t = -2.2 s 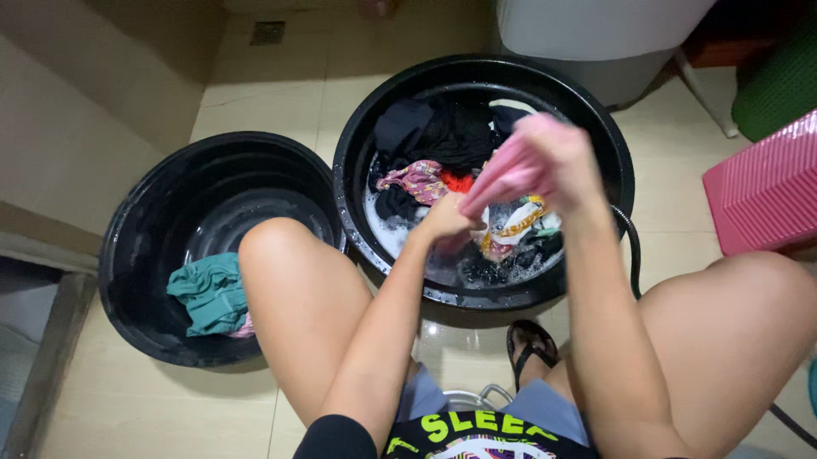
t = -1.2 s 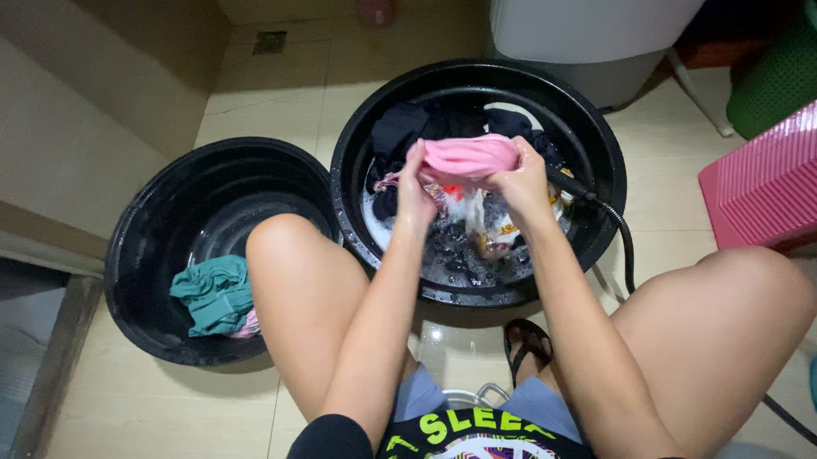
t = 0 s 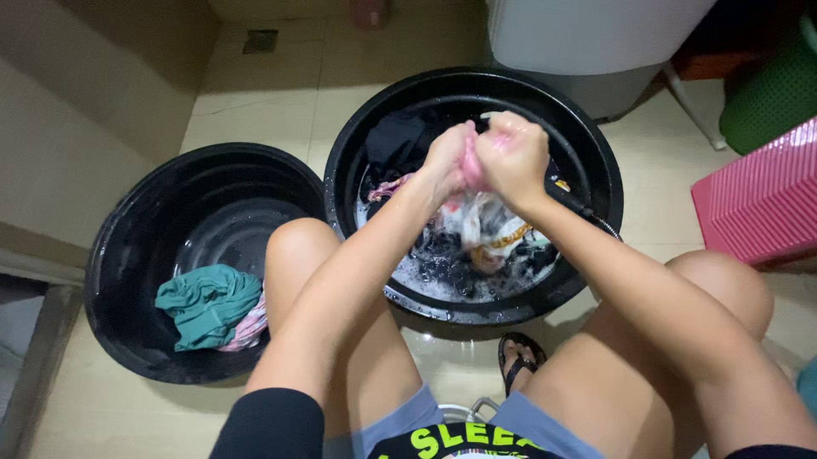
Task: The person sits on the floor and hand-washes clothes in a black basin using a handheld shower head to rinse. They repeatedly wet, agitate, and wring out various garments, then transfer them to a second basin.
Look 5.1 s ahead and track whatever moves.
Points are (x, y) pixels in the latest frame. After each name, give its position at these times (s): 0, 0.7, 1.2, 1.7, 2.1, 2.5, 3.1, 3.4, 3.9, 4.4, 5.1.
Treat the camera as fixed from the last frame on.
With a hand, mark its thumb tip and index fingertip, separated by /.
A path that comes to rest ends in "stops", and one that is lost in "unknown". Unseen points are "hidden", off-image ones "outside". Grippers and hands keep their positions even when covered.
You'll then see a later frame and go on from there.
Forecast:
plain pink garment: (472, 161) (458, 200) (419, 126) (321, 194) (246, 246) stops
white printed garment with orange trim: (492, 233) (492, 233) (492, 233) (492, 233) (481, 217) (494, 239) (525, 206) (531, 216) (497, 204) (505, 215) (473, 250)
left hand: (474, 125)/(480, 129) (473, 166)/(481, 174) (378, 48)/(395, 75) (243, 100)/(244, 112) (456, 204)/(452, 195) (474, 254)/(479, 243) (503, 190)/(493, 140) (482, 180)/(474, 169) (471, 158)/(480, 165) (443, 212)/(434, 203) (456, 269)/(451, 257)
right hand: (483, 139)/(496, 146) (454, 175)/(461, 176) (482, 101)/(456, 119) (457, 138)/(440, 159) (501, 203)/(497, 197) (505, 262)/(507, 258) (499, 163)/(510, 157) (518, 182)/(507, 158) (505, 200)/(508, 204) (534, 196)/(540, 195) (482, 274)/(479, 265)

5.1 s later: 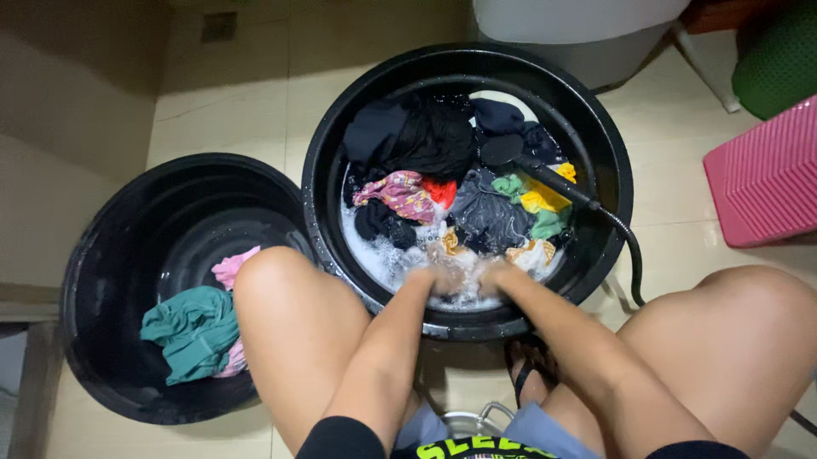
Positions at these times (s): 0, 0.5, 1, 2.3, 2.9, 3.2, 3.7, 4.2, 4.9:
white printed garment with orange trim: (470, 268) (488, 258) (521, 265) (480, 247) (471, 253) (473, 256) (497, 167) (480, 178) (489, 212)
left hand: (453, 286)/(448, 272) (461, 241)/(465, 225) (443, 220)/(423, 217) (457, 184)/(443, 186) (444, 251)/(444, 242) (448, 273)/(471, 230) (483, 228)/(487, 203) (508, 174)/(490, 152) (501, 160)/(491, 176)
right hand: (481, 291)/(478, 280) (494, 221)/(495, 219) (562, 238)/(585, 238) (533, 205)/(539, 204) (460, 289)/(461, 274) (460, 291)/(457, 288) (568, 117)/(563, 118) (492, 181)/(456, 183) (462, 247)/(463, 232)

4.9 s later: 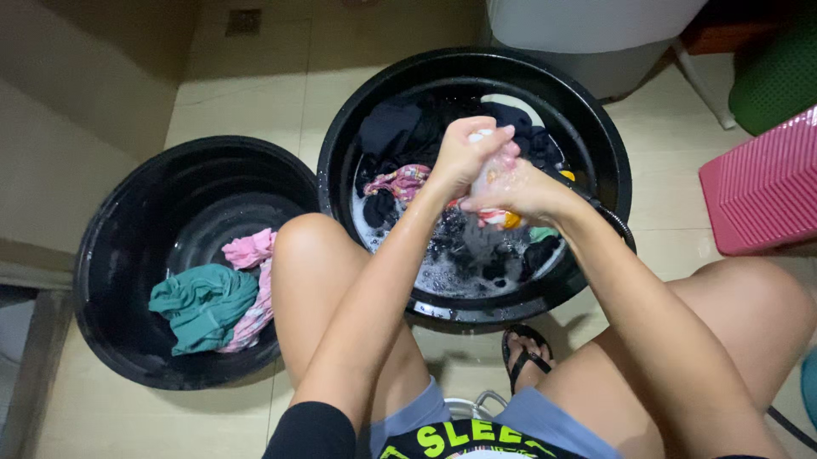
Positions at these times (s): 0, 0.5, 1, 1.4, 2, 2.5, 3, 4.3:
white printed garment with orange trim: (494, 185) (482, 193) (385, 109) (222, 207) (252, 221) stops
pink floral garment: (401, 181) (401, 181) (401, 181) (401, 181) (405, 192) (465, 193) (506, 195) (484, 234)
left hand: (509, 129)/(499, 145) (479, 147)/(472, 164) (328, 142)/(360, 124) (348, 158)/(378, 152) (426, 199)/(405, 172) (465, 156)/(461, 168) (463, 201)/(440, 201) (470, 202)/(456, 192)
right hand: (468, 208)/(469, 197) (467, 200)/(476, 184) (373, 151)/(376, 109) (273, 166)/(270, 143) (482, 183)/(478, 178) (498, 189)/(497, 176) (525, 159)/(530, 165) (493, 172)/(504, 178)

